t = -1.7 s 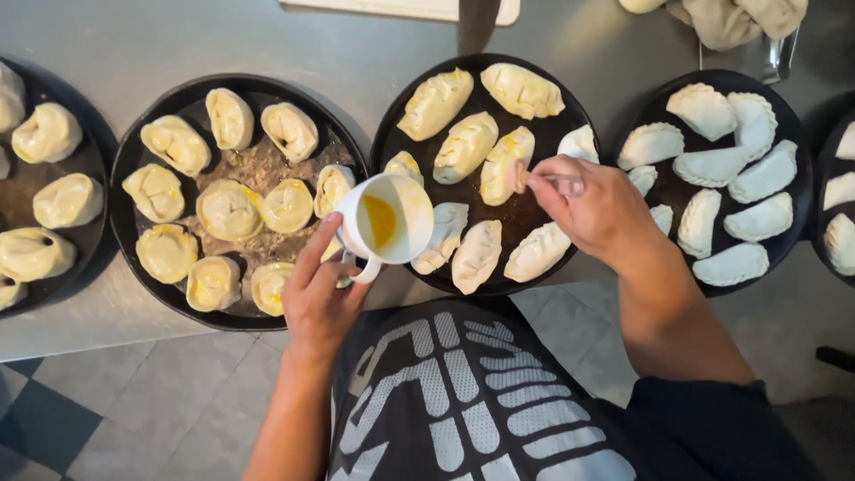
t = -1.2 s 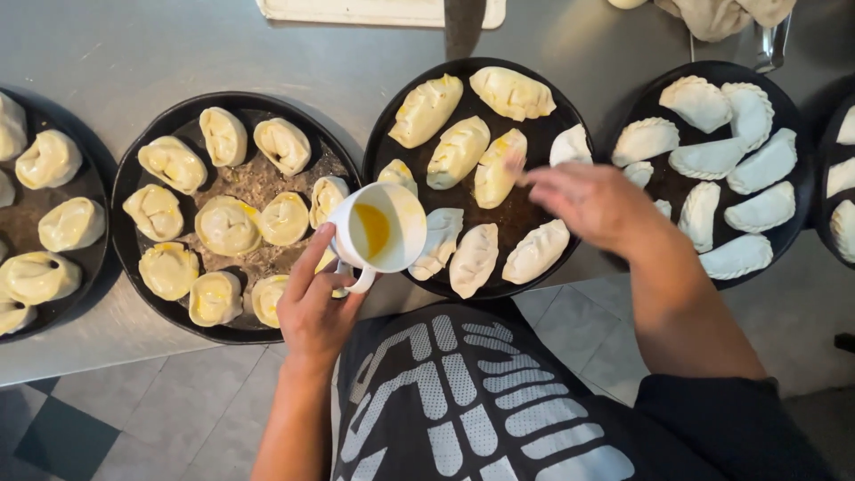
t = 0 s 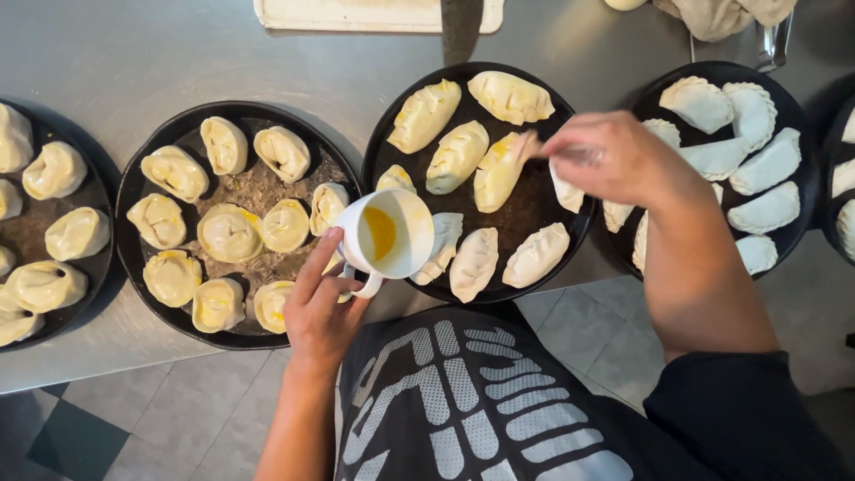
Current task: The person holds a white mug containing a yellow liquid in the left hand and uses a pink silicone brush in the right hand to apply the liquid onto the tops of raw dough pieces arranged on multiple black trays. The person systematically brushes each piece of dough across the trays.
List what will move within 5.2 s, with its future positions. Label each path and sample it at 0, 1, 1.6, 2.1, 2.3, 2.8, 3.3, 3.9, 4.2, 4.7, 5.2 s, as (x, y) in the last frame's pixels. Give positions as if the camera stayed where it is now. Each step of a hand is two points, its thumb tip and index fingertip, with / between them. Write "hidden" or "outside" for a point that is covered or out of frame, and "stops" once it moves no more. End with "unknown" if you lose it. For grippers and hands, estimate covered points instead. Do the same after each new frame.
white mug: (385, 237) (464, 241) (485, 210) (480, 236) (486, 252) (485, 250) (468, 245) (460, 246) (461, 248) (468, 256) (481, 268)
pink silicone brush with clear handle: (556, 151) (554, 192) (640, 168) (628, 135) (638, 183) (631, 146) (621, 175) (626, 194) (617, 131) (643, 197) (529, 261)
left hand: (379, 273)/(356, 289) (449, 273)/(430, 286) (466, 240)/(436, 251) (484, 270)/(461, 293) (494, 285)/(474, 312) (495, 284)/(473, 309) (475, 282)/(456, 303) (466, 282)/(445, 304) (463, 284)/(442, 305) (463, 297)/(443, 312) (480, 299)/(464, 308)
right hand: (558, 158)/(550, 158) (569, 173)/(545, 183) (660, 176)/(650, 167) (618, 149)/(619, 144) (635, 194)/(632, 194) (634, 163)/(622, 161) (620, 192)/(613, 194) (628, 207)/(616, 211) (610, 144)/(605, 137) (636, 209)/(630, 203) (516, 263)/(517, 272)

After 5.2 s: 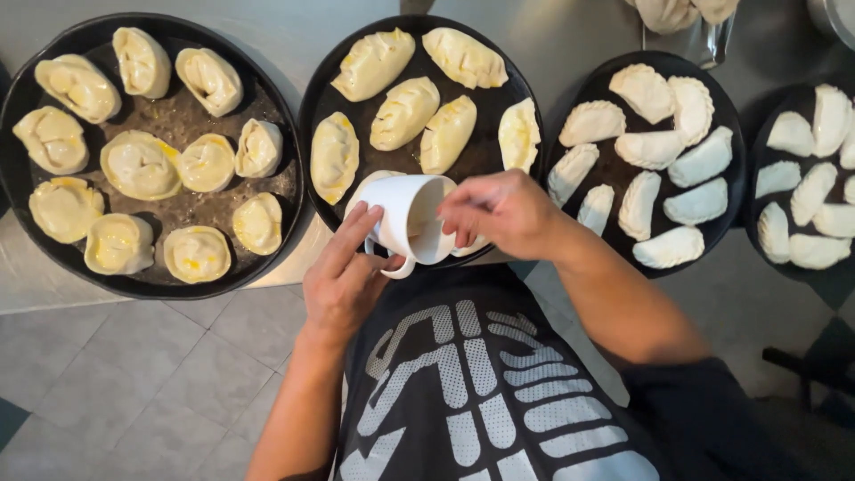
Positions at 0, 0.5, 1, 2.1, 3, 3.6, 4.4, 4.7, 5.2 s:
white mug: (409, 219) (414, 211) (393, 201) (368, 206) (363, 210) (374, 206) (373, 218) (376, 221) (388, 223)
pink silicone brush with clear handle: (457, 214) (543, 205) (525, 276) (493, 224) (483, 208) (556, 240) (507, 259) (424, 232) (435, 236)
left hand: (404, 251)/(387, 261) (399, 244)/(377, 254) (375, 232)/(349, 245) (348, 239)/(326, 252) (345, 246)/(322, 257) (353, 242)/(333, 251) (353, 248)/(335, 258) (366, 249)/(346, 260) (379, 252)/(357, 264)
right hand: (443, 214)/(445, 225) (572, 187)/(550, 194) (523, 280)/(519, 270) (485, 238)/(486, 237) (467, 209)/(475, 218) (553, 246)/(545, 241) (483, 267)/(486, 253) (406, 244)/(416, 225) (419, 240)/(421, 228)

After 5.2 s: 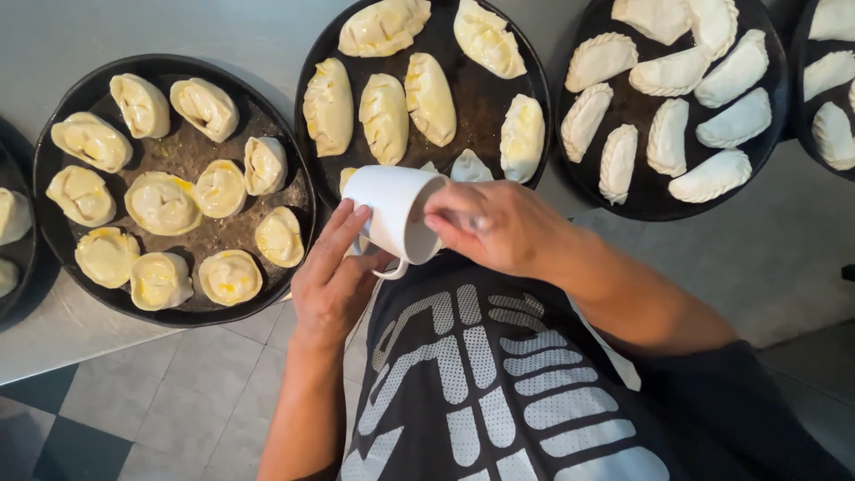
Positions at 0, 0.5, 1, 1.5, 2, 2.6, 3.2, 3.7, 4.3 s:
white mug: (398, 214) (409, 205) (402, 196) (356, 198) (334, 206) (326, 217) (330, 212) (331, 215) (336, 216)
pink silicone brush with clear handle: (448, 218) (488, 175) (565, 155) (518, 138) (518, 216) (497, 191) (487, 177) (512, 185) (501, 155)
left hand: (394, 245)/(375, 261) (396, 240)/(379, 255) (391, 233)/(374, 248) (356, 235)/(335, 257) (337, 243)/(314, 266) (329, 257)/(308, 275) (330, 253)/(310, 270) stops
right hand: (432, 225)/(432, 212) (503, 159)/(485, 164) (586, 142)/(570, 145) (507, 137)/(505, 154) (518, 227)/(507, 227) (490, 213)/(487, 213) (483, 193)/(475, 190) (514, 197)/(501, 193) (504, 165)/(495, 162)

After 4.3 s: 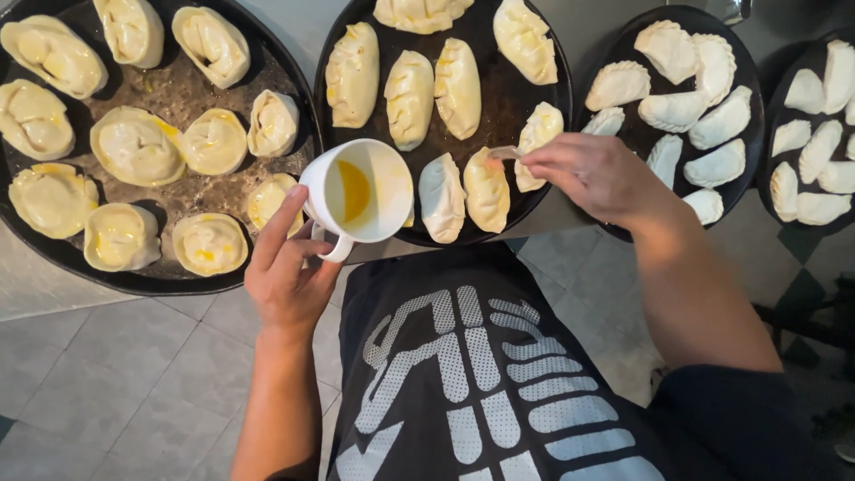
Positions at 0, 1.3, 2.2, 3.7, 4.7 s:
white mug: (358, 192) (406, 205) (356, 200) (332, 215) (334, 212)
pink silicone brush with clear handle: (532, 158) (468, 176) (508, 243) (495, 200) (490, 220)
left hand: (349, 236)/(326, 251) (392, 239)/(372, 252) (351, 241)/(324, 256) (330, 259)/(308, 275) (329, 255)/(308, 273)
right hand: (534, 168)/(523, 163) (468, 166)/(449, 175) (512, 260)/(501, 254) (502, 205)/(496, 210) (489, 241)/(481, 230)

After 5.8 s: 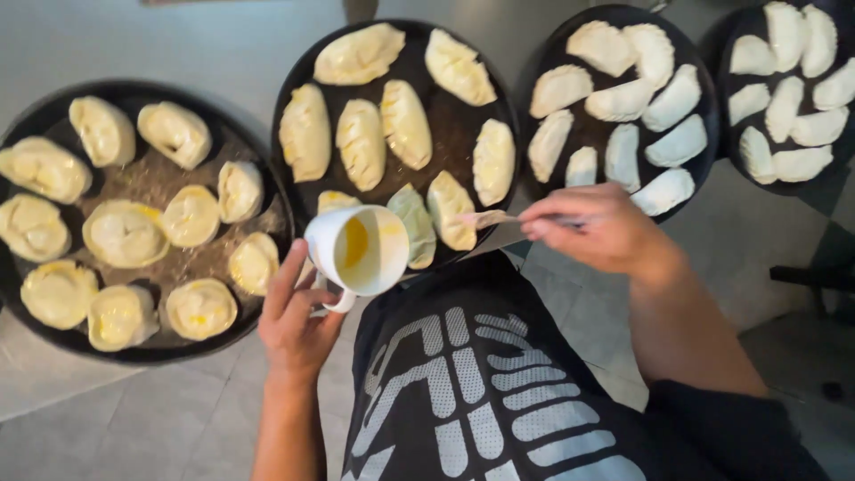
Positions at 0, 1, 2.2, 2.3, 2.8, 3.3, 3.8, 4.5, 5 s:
white mug: (358, 251) (627, 151) (526, 165) (523, 169) (503, 178) (498, 180) (500, 180) stops
pink silicone brush with clear handle: (518, 219) (672, 121) (609, 165) (626, 116) (642, 131) (628, 139) (618, 155) (607, 179) (608, 183)
left hand: (351, 284)/(331, 300) (635, 181)/(624, 202) (534, 195)/(521, 219) (530, 202)/(518, 224) (510, 215)/(498, 232) (505, 215)/(486, 236) (507, 216)/(489, 235) (507, 216)/(491, 236) (513, 211)/(494, 230)
right hand: (535, 224)/(524, 225) (667, 122)/(654, 122) (621, 174)/(607, 168) (638, 127)/(623, 122) (640, 145)/(633, 139) (629, 149)/(623, 147) (615, 165)/(608, 164) (632, 189)/(616, 191) (626, 191)/(610, 196)

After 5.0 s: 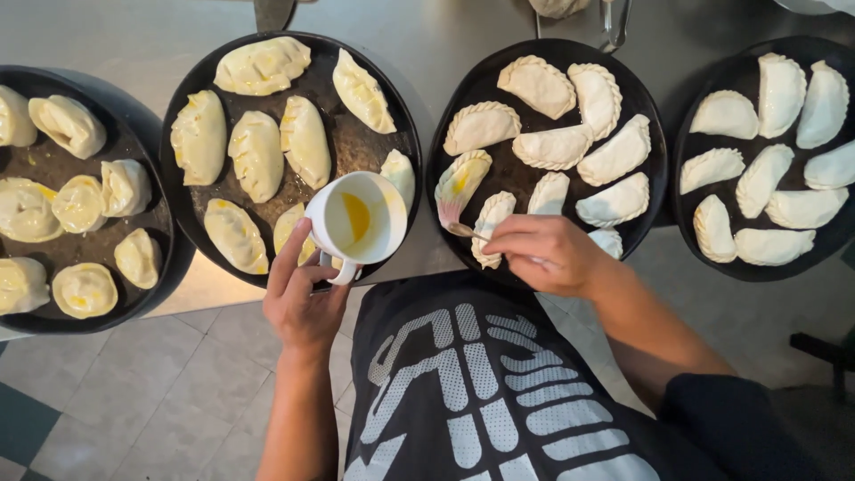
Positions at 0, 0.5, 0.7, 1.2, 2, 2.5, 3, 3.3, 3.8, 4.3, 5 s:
white mug: (357, 220) (359, 219) (360, 223) (382, 228) (394, 224) (411, 166) (355, 174) (303, 163) (295, 156) (362, 162) (447, 150)
pink silicone brush with clear handle: (486, 240) (482, 247) (517, 201) (519, 252) (483, 226) (517, 145) (524, 171) (503, 177) (541, 162) (417, 177) (511, 153)
left hand: (358, 258)/(332, 275) (358, 257)/(333, 276) (360, 261)/(336, 278) (376, 261)/(356, 277) (393, 257)/(374, 287) (409, 206)/(380, 222) (356, 215)/(326, 235) (301, 199)/(267, 219) (274, 187)/(252, 201) (346, 192)/(326, 204) (437, 184)/(418, 200)
right hand: (504, 253)/(486, 256) (496, 259)/(476, 259) (530, 217)/(513, 214) (510, 269)/(497, 258) (472, 234)/(451, 227) (548, 157)/(528, 142) (523, 180)/(515, 170) (497, 182)/(490, 173) (546, 171)/(536, 151) (406, 183)/(405, 173) (504, 154)/(489, 152)

